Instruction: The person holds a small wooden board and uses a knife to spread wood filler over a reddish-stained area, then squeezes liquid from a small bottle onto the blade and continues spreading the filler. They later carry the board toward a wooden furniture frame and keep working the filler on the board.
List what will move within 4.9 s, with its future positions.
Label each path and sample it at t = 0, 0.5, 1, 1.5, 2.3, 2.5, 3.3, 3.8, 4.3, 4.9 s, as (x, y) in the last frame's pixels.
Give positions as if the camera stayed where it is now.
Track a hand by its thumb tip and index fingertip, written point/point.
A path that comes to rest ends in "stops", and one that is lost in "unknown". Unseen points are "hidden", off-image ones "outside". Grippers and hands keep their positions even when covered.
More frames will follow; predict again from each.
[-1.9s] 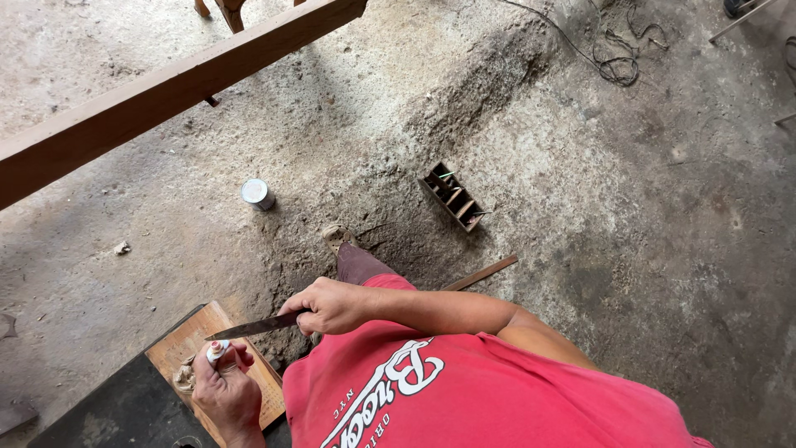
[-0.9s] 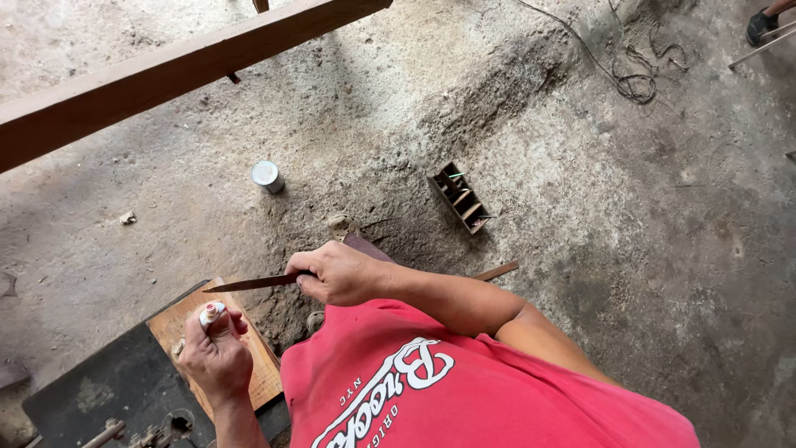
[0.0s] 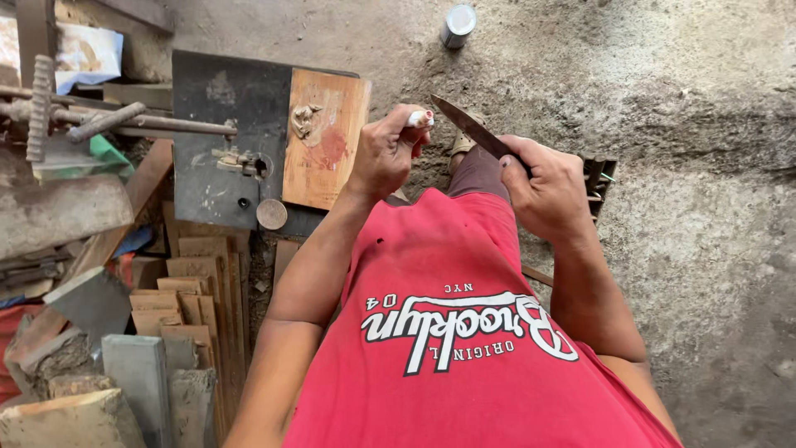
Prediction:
dark-handled knife: (479, 133) (481, 142) (483, 146) (472, 144) (474, 148) (474, 149) (465, 154) stops
small white tube of red hardener: (418, 122) (415, 121) (414, 124) (380, 119) (390, 126) (393, 121) (400, 122) stops
left hand: (419, 126)/(426, 119) (421, 121)/(425, 120) (408, 129)/(422, 124) (388, 125)/(390, 121) (396, 125)/(403, 116) (400, 124)/(403, 120) (405, 122)/(409, 127) (408, 126)/(413, 131) (407, 124)/(407, 133) (407, 126)/(407, 136)
right hand: (507, 159)/(501, 139) (509, 167)/(503, 143) (507, 168)/(501, 146) (495, 171)/(485, 151) (496, 175)/(487, 156) (496, 178)/(486, 159) (487, 179)/(476, 160) stops

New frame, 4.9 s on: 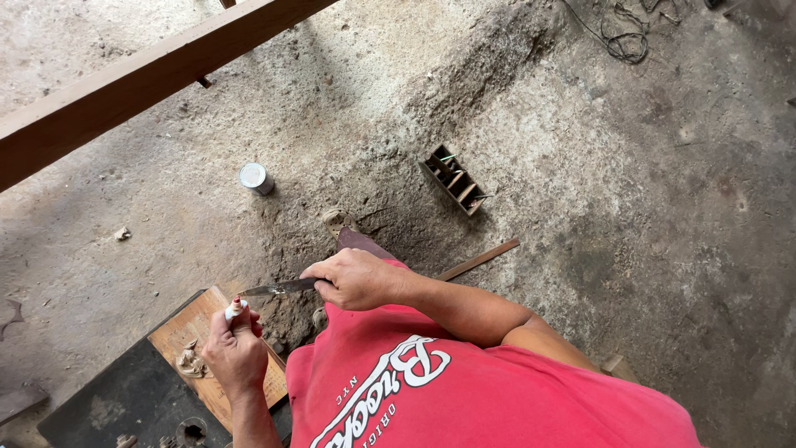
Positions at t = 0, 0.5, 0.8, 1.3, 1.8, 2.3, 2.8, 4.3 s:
dark-handled knife: (287, 287) (291, 280) (291, 265) (298, 273) (301, 273) (298, 271) stops
small white tube of red hardener: (235, 311) (230, 311) (244, 296) (248, 300) (254, 297) (257, 307) (252, 316) (248, 314)
left hand: (240, 306)/(249, 310) (235, 304)/(243, 305) (252, 307)/(254, 287) (250, 308)/(251, 296) (255, 301)/(258, 294) (270, 316)/(255, 288) (250, 315)/(252, 293) (252, 317)/(250, 305)
right hand: (318, 286)/(305, 280) (317, 282)/(310, 277) (328, 268)/(315, 258) (323, 273)/(309, 263) (328, 273)/(312, 263) (326, 272)/(310, 262) (323, 275)/(307, 265) (319, 276)/(303, 266)

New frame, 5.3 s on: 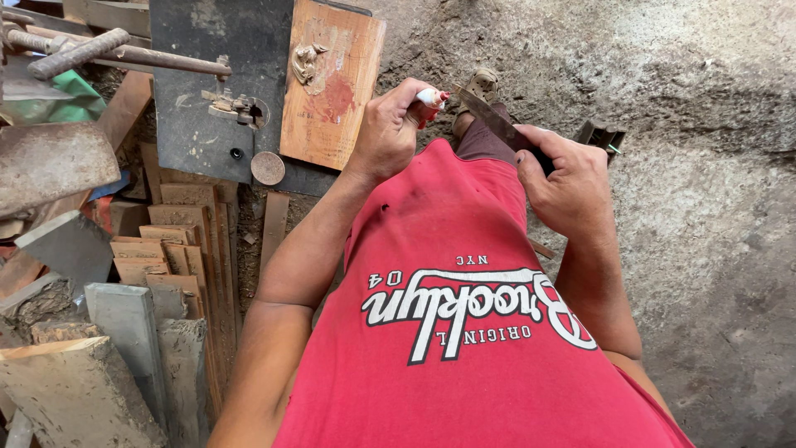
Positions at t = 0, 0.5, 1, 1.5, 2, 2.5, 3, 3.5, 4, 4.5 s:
dark-handled knife: (500, 126) (499, 130) (488, 140) (484, 128) (481, 128) (481, 126) (498, 120) (513, 114) (525, 127) (525, 135)
small white tube of red hardener: (429, 100) (433, 101) (414, 103) (406, 86) (406, 87) (405, 84) (416, 69) (433, 69) (461, 83) (463, 88)
left hand: (425, 103)/(436, 98) (429, 103)/(438, 98) (410, 118)/(430, 96) (407, 86)/(411, 87) (405, 87)/(412, 87) (404, 85)/(411, 83) (408, 73)/(423, 69) (426, 81)/(448, 67) (444, 90)/(464, 81) (445, 93)/(465, 86)
right hand: (522, 154)/(519, 128) (520, 156)/(518, 130) (504, 171)/(501, 143) (507, 158)/(496, 135) (502, 156)/(493, 134) (502, 157)/(491, 132) (518, 151)/(510, 123) (531, 154)/(530, 125) (543, 155)/(539, 126) (544, 159)/(544, 132)

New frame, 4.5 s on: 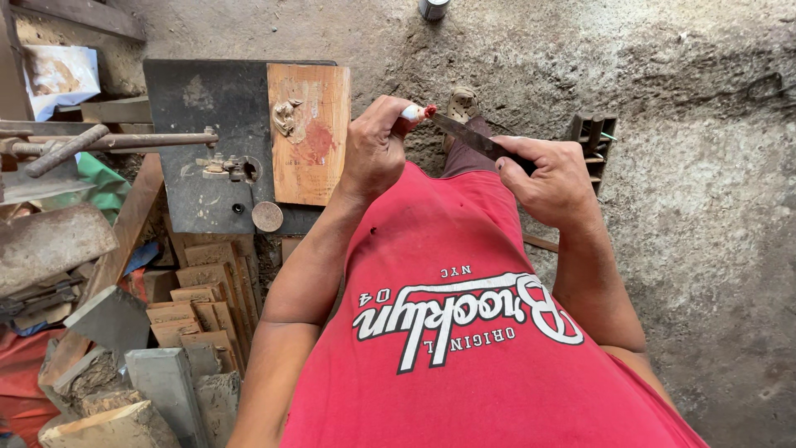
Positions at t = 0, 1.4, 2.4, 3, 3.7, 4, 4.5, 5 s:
dark-handled knife: (480, 143) (380, 135) (380, 137) (374, 122) (371, 124) (367, 130) (359, 120) (348, 128)
small white tube of red hardener: (413, 113) (281, 186) (240, 200) (243, 196) (242, 238) (244, 232) (261, 226) (277, 222)
left hand: (399, 121)/(414, 111) (291, 182)/(284, 180) (252, 207)/(243, 187) (251, 200)/(242, 181) (254, 239)/(232, 228) (257, 234)/(235, 222) (274, 227)/(253, 216) (290, 226)/(268, 214)
right hand: (502, 162)/(497, 138) (384, 144)/(376, 130) (403, 143)/(391, 134) (395, 128)/(384, 119) (390, 131)/(375, 121) (386, 137)/(370, 130) (379, 124)/(365, 116) (369, 132)/(355, 123)

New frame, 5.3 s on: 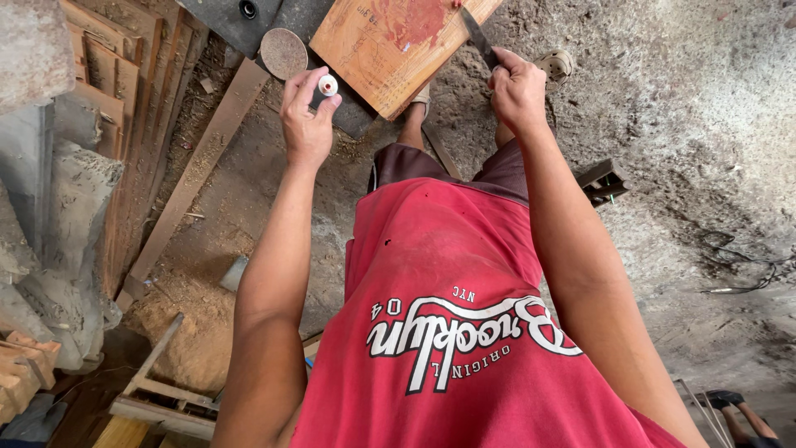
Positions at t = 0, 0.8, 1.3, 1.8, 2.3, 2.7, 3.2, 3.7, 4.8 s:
dark-handled knife: (480, 42) (476, 37) (478, 42) (460, 29) (470, 27) (481, 31) (513, 75) (595, 141) (613, 170)
small white tube of red hardener: (327, 85) (336, 88) (344, 91) (351, 98) (351, 99) (366, 83) (423, 85) (508, 102) (591, 75)
left hand: (338, 100)/(326, 71) (346, 103)/(335, 74) (354, 105)/(342, 76) (359, 110)/(348, 82) (360, 112)/(348, 84) (376, 89)/(362, 71) (423, 59)/(440, 55) (525, 92)/(539, 88) (577, 89)/(601, 88)
right hand: (502, 64)/(488, 41) (499, 77)/(491, 30) (497, 74)/(487, 36) (478, 59)/(469, 15) (497, 46)/(483, 15) (508, 52)/(494, 25) (523, 120)/(526, 83) (582, 173)/(594, 142) (598, 214)/(612, 182)

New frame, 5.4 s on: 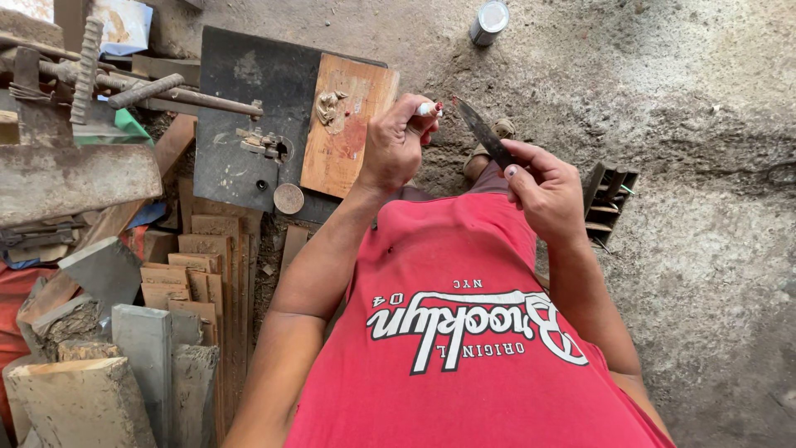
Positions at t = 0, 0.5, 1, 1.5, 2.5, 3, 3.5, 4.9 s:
dark-handled knife: (486, 136) (479, 136) (446, 137) (395, 130) (365, 132) (367, 115) (365, 95) (616, 45)
small white tube of red hardener: (427, 112) (420, 108) (393, 115) (285, 189) (241, 175) (237, 172) (237, 172) hidden
small red-stained wooden board with filler: (346, 126) (346, 126) (346, 126) (346, 126) (346, 126) (333, 130) (332, 135) (506, 31)
left hand: (427, 114)/(433, 113) (408, 113)/(422, 106) (384, 122)/(391, 112) (289, 193)/(284, 179) (237, 166)/(228, 155) (343, 178)/(343, 188) (330, 176)/(315, 187) (459, 40)/(456, 27)
right hand: (512, 169)/(503, 145) (507, 161)/(496, 137) (481, 153)/(466, 137) (419, 138)/(406, 132) (377, 139)/(369, 130) (377, 115)/(369, 108) (367, 97)/(384, 93) (622, 72)/(628, 54)

